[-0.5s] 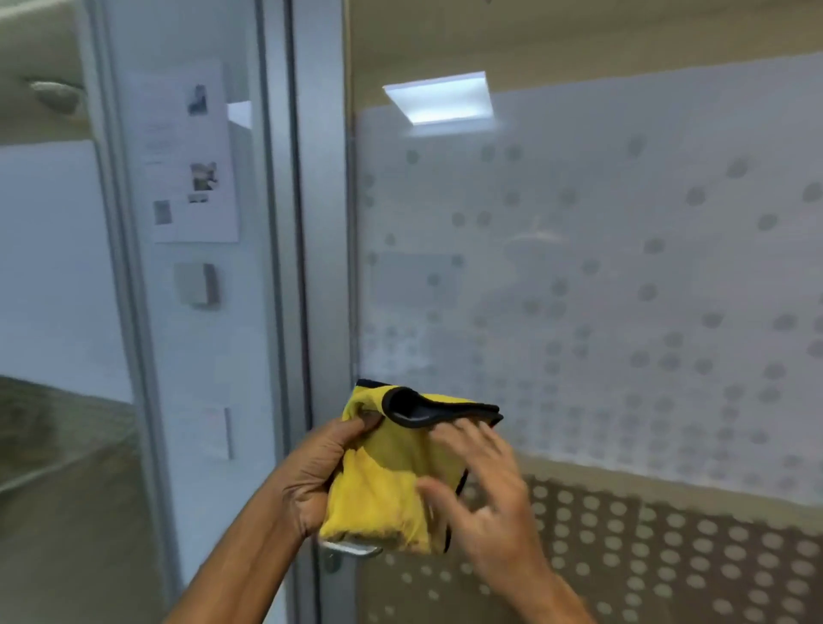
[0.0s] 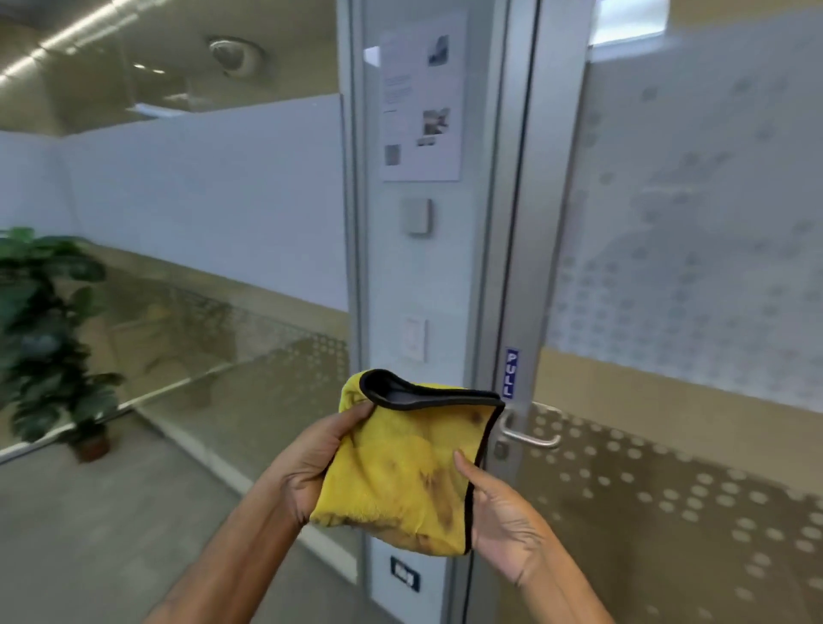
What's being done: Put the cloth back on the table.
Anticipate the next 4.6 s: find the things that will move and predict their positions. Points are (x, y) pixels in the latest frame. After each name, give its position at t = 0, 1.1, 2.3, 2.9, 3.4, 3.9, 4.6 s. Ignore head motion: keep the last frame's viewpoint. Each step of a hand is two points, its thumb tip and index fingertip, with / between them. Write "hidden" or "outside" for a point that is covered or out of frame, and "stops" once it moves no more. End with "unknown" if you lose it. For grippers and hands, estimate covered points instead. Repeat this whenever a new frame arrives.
right hand: (447, 460)/(425, 459) outside unknown

